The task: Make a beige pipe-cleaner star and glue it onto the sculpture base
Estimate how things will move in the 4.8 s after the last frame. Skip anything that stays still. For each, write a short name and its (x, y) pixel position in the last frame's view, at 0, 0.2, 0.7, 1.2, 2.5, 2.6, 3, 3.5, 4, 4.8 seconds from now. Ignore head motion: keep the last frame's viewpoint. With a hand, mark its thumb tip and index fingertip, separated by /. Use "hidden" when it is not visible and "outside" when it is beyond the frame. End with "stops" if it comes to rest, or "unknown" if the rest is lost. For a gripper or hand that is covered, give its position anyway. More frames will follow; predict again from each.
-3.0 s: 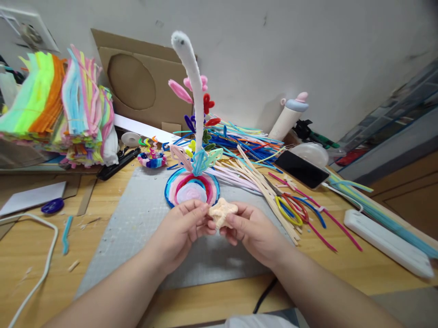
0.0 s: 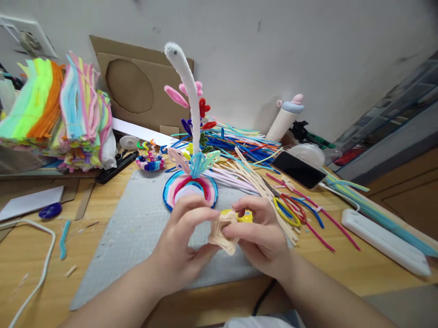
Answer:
beige pipe-cleaner star: (224, 231) (224, 231) (224, 231) (218, 232) (215, 217) (212, 217) (171, 186) (185, 200) (191, 199) (204, 195)
yellow hot glue gun: (244, 217) (244, 217) (244, 217) (244, 217) (244, 217) (244, 217) (244, 217) (239, 226) (227, 230) (227, 230)
left hand: (211, 236)/(223, 216) (206, 233)/(220, 237) (207, 230)/(223, 232) (202, 230)/(212, 239) (210, 210)/(210, 215) (215, 215)/(210, 222) (171, 183)/(172, 185) (167, 183)/(164, 183) (191, 206)/(192, 192) (178, 186)/(179, 182)
right hand: (236, 231)/(222, 237) (236, 231)/(231, 229) (237, 231)/(228, 231) (233, 228)/(229, 209) (219, 224)/(221, 217) (225, 214)/(223, 211) (253, 215)/(262, 223) (247, 241)/(249, 238) (227, 219)/(230, 213) (207, 191)/(207, 190)

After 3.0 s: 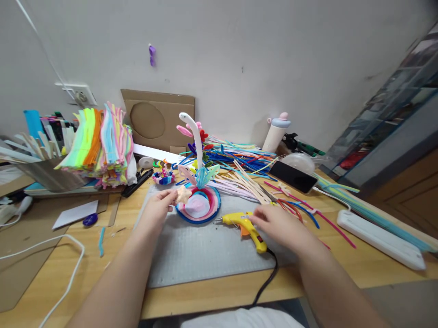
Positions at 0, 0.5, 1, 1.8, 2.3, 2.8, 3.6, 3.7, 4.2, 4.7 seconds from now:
beige pipe-cleaner star: (183, 195) (194, 206) (199, 206) (209, 202) stops
yellow hot glue gun: (245, 227) (241, 228) (230, 231) stops
left hand: (183, 191)/(183, 194) (179, 193)/(177, 193) (199, 211)/(199, 199) (188, 195)/(189, 191) (184, 194)/(183, 192) (187, 194)/(185, 194) (186, 194)/(185, 194) (186, 194)/(185, 194) (190, 197)/(189, 197) (192, 200)/(192, 199)
right hand: (249, 215)/(257, 221) (248, 239)/(249, 236) (227, 218)/(231, 214) (211, 198)/(212, 198) (233, 187)/(236, 197) (233, 188)/(245, 199) (250, 191)/(247, 191) (257, 191)/(259, 193) (282, 205)/(281, 202) unknown

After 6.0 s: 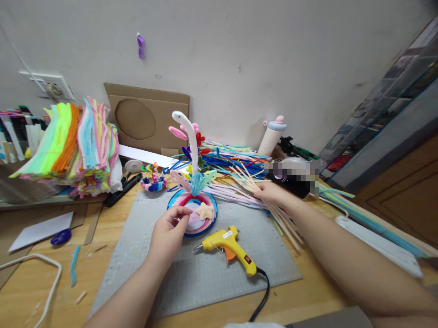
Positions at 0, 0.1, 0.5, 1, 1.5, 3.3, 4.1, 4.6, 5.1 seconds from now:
yellow hot glue gun: (229, 244) (229, 244) (229, 244) (229, 244) (229, 244) (229, 244) (229, 244) (232, 243) (239, 240)
bunch of beige pipe cleaners: (267, 200) (272, 194) (278, 178) (288, 153) (264, 174) (243, 179) (238, 183) stops

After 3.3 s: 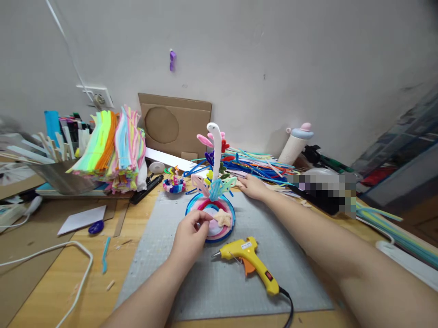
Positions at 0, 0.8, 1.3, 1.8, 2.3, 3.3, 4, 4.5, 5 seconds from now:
yellow hot glue gun: (248, 257) (248, 257) (251, 254) (259, 253) stops
right hand: (238, 187)/(237, 183) (256, 253)/(273, 269) (258, 260)/(266, 263) (268, 257)/(270, 253) (256, 240)/(267, 248) (249, 233)/(267, 248) stops

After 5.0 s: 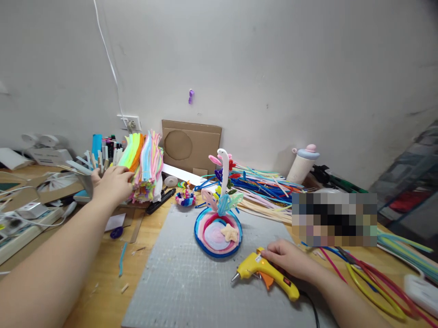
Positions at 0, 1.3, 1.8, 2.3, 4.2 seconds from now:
pastel pipe-cleaner bundle, mostly blue and pink: (150, 158) (139, 158) (159, 201) (185, 257) (174, 261)
pastel pipe-cleaner bundle, mostly yellow and pink: hidden hidden hidden (143, 169) (147, 157)
left hand: (139, 177)/(137, 171) (127, 179)/(123, 169) unknown
right hand: (259, 251)/(274, 266) (259, 251)/(274, 266) (237, 311)/(212, 264) (191, 287)/(187, 255) outside/(179, 260)

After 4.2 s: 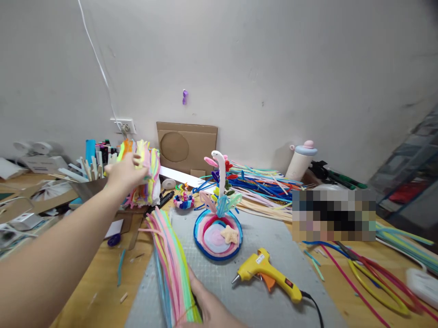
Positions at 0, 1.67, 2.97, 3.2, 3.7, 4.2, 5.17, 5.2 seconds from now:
pastel pipe-cleaner bundle, mostly blue and pink: (172, 269) (160, 268) (160, 257) (160, 251) (162, 251) stops
pastel pipe-cleaner bundle, mostly yellow and pink: (142, 162) (178, 293) (180, 305) (179, 303) (183, 296) stops
left hand: (148, 166)/(139, 160) outside/(155, 322) (182, 284)/(182, 275) (188, 284)/(183, 290) (187, 281)/(184, 298) (195, 291)/(185, 304) (188, 283)/(189, 276) (187, 284)/(189, 276)
right hand: outside/(178, 267) (189, 313)/(178, 282) (191, 312)/(182, 283) (186, 319)/(178, 285) (185, 323)/(182, 273) outside/(172, 285) (195, 301)/(182, 268) (195, 300)/(183, 267)

